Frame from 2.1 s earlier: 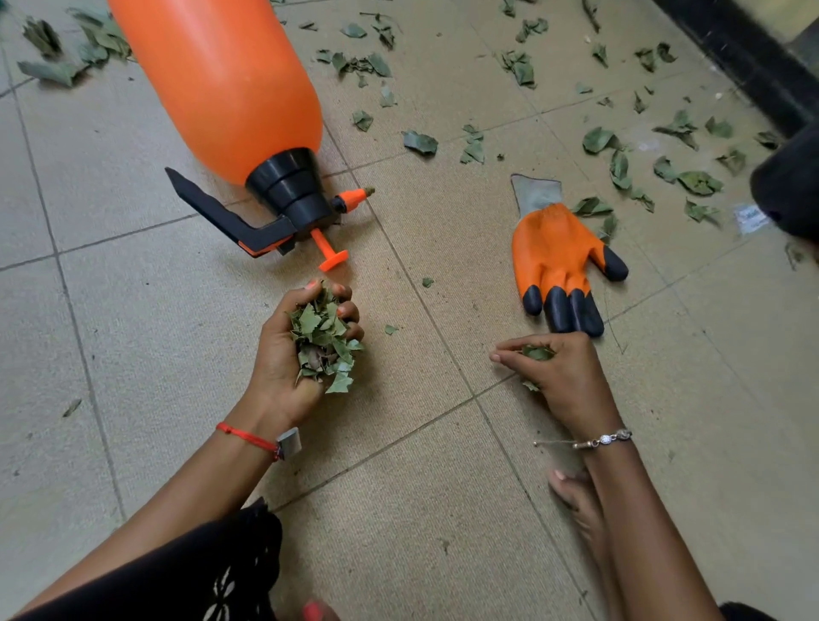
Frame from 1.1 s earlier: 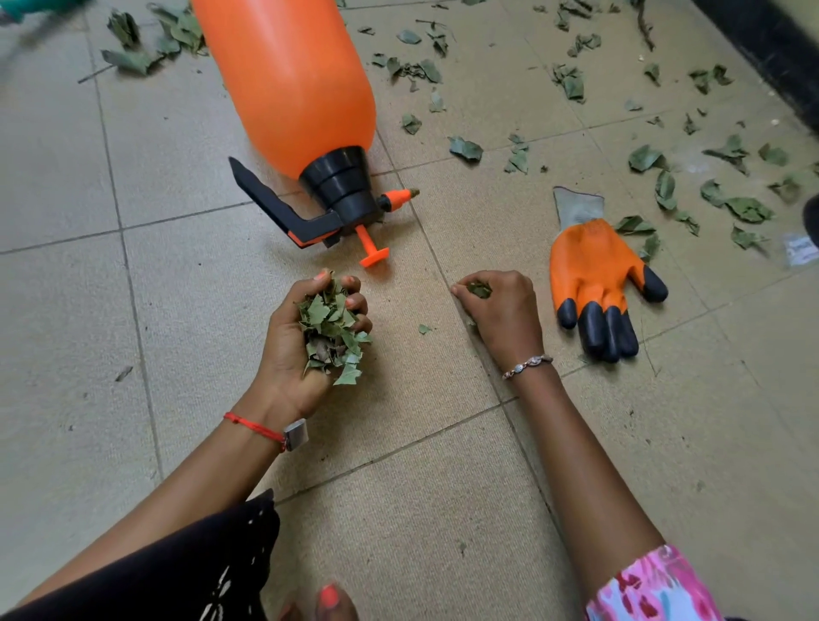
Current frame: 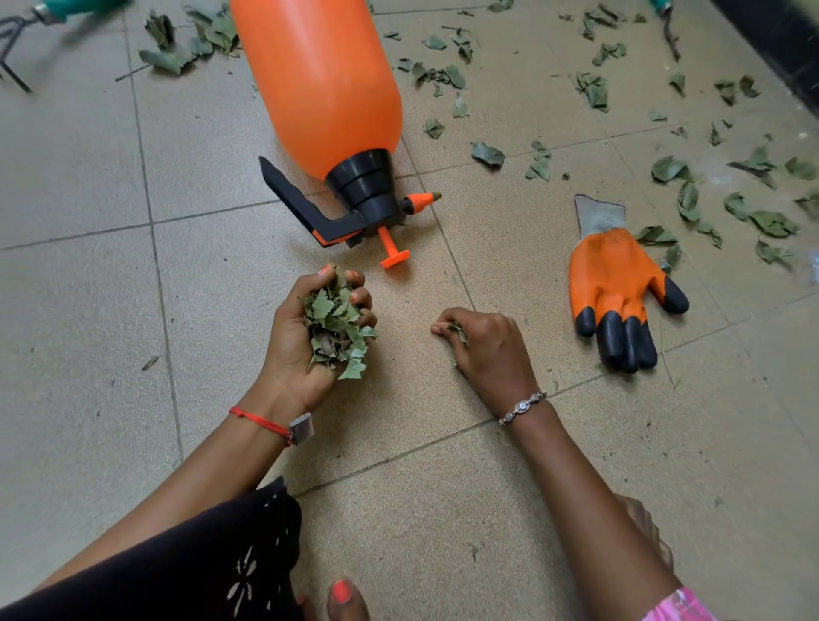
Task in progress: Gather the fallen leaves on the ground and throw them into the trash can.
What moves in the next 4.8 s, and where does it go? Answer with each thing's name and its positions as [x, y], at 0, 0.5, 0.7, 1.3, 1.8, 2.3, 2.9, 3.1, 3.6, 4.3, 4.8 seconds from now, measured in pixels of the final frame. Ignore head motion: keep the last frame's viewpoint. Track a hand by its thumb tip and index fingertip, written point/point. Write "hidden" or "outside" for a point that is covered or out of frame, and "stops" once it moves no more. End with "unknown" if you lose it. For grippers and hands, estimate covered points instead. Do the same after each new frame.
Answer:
large handful of torn green leaves: [338, 327] [323, 325] [316, 324] [326, 252] hidden hidden hidden hidden outside outside hidden
small bunch of leaf scraps: [458, 333] [473, 276] [469, 287] [481, 205] hidden hidden hidden hidden outside hidden hidden
left hand: [341, 270]/[340, 274] [324, 268]/[326, 273] [318, 267]/[318, 272] [311, 194]/[316, 192] unknown
right hand: [431, 331]/[438, 328] [442, 271]/[449, 271] [443, 276]/[451, 273] [443, 174]/[452, 196] unknown

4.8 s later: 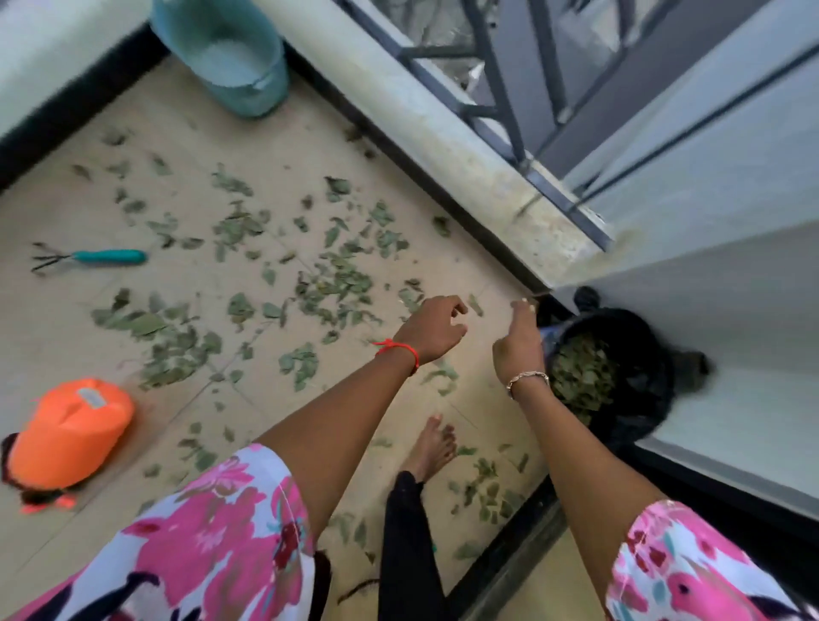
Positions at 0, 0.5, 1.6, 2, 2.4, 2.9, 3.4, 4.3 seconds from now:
pile of broad green leaves: hidden hidden hidden hidden outside outside [206, 616] outside
left hand: [461, 326]/[462, 315] [58, 401]/[59, 365] [87, 532]/[69, 514] [116, 578]/[92, 581] [202, 549]/[163, 568] [171, 553]/[142, 588] outside outside
right hand: [511, 345]/[516, 305] [138, 370]/[158, 343] [93, 483]/[88, 452] [133, 522]/[128, 493] [182, 504]/[158, 474] [144, 554]/[123, 547] outside outside

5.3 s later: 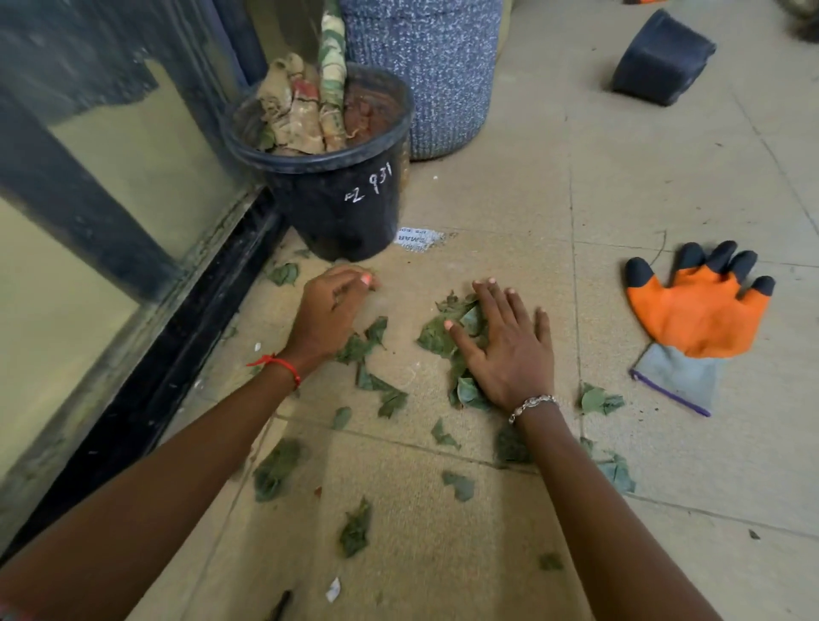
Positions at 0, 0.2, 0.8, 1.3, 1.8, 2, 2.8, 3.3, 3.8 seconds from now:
pile of broad green leaves: [461, 346] [388, 353] [366, 364] [328, 419] [343, 462] [345, 454] [397, 473] [396, 469] [410, 459]
left hand: [366, 274]/[379, 284] [322, 274]/[306, 273] [354, 310]/[371, 301] [247, 404]/[261, 375] [328, 402]/[320, 358] [331, 382]/[318, 341] [389, 417]/[402, 378] [382, 406]/[409, 379] [417, 420]/[436, 416]
right hand: [453, 324]/[477, 277] [387, 344]/[407, 290] [370, 313]/[379, 284] [334, 375]/[334, 349] [351, 401]/[365, 361] [351, 381]/[357, 344] [517, 410]/[558, 377] [413, 458]/[455, 403] [426, 421]/[410, 405]

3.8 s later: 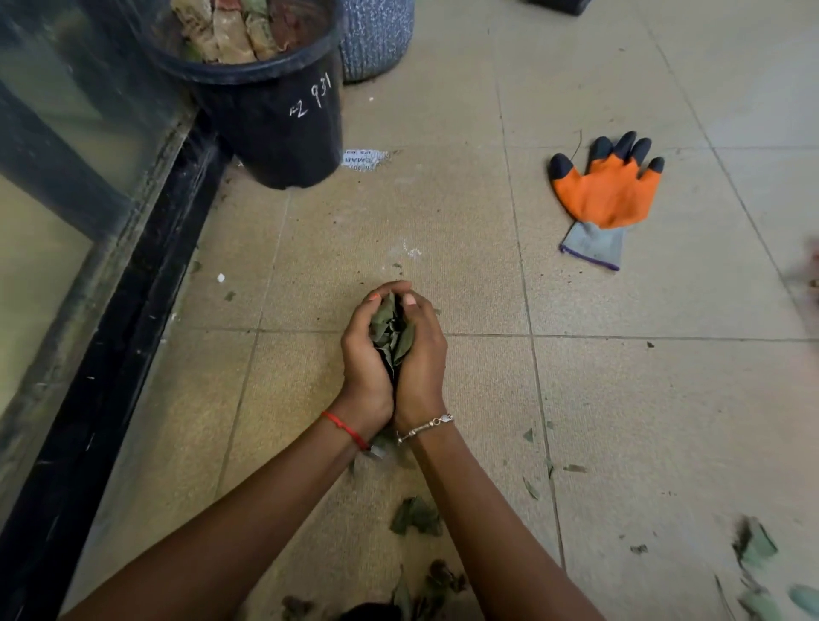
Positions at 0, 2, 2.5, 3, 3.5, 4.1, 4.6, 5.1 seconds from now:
pile of mixed green leaf pieces: hidden hidden hidden hidden hidden [431, 588] [431, 588] outside

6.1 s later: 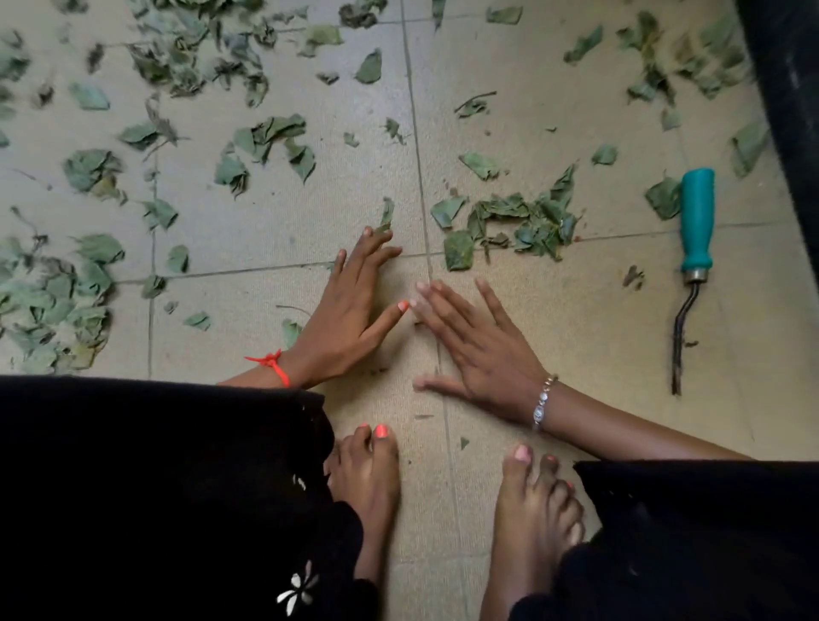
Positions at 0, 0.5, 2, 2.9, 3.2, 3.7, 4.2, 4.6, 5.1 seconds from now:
left hand: [405, 297]/[398, 245] [436, 258]/[421, 204] [518, 198]/[498, 157] [537, 113]/[533, 68] [567, 59]/[567, 15] [583, 38]/outside [572, 13]/outside [568, 12]/outside [561, 1]/outside
right hand: [414, 371]/[419, 290] [435, 263]/[471, 197] [547, 198]/[589, 160] [563, 100]/[589, 64] [677, 78]/[739, 76] [702, 44]/[728, 39] [664, 3]/outside outside outside

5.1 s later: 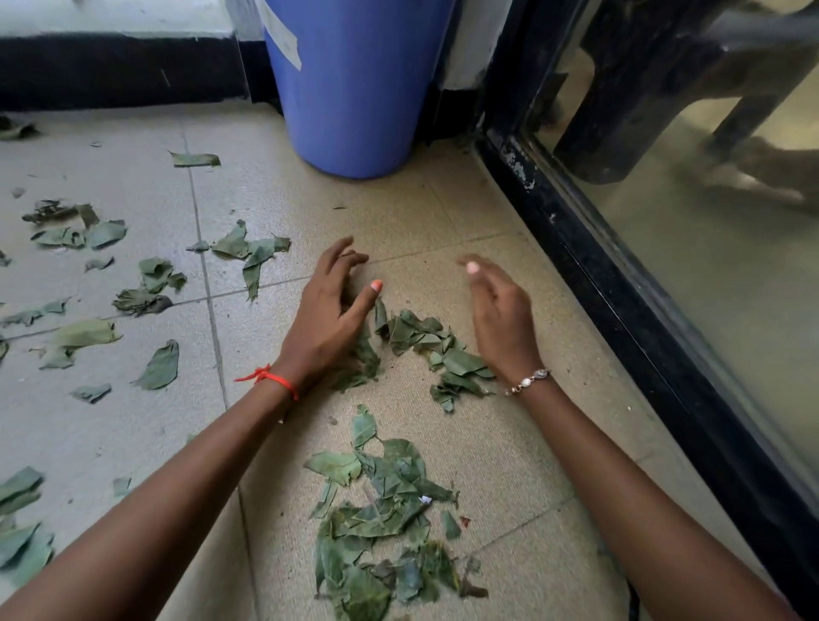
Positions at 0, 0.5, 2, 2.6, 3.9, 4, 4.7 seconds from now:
pile of mixed green leaf pieces: [384, 519] [384, 519] [344, 547] [357, 523] [271, 512] [260, 506] [246, 522]
left hand: [381, 278]/[371, 260] [377, 331]/[387, 300] [249, 420]/[283, 379] [197, 436]/[206, 459] [232, 484]/[273, 498] [262, 494]/[245, 498] [239, 500]/[279, 492]
right hand: [469, 266]/[456, 256] [385, 336]/[379, 310] [209, 450]/[215, 369] [292, 439]/[283, 395] [201, 484]/[213, 525] [162, 530]/[178, 531] [203, 557]/[206, 462]

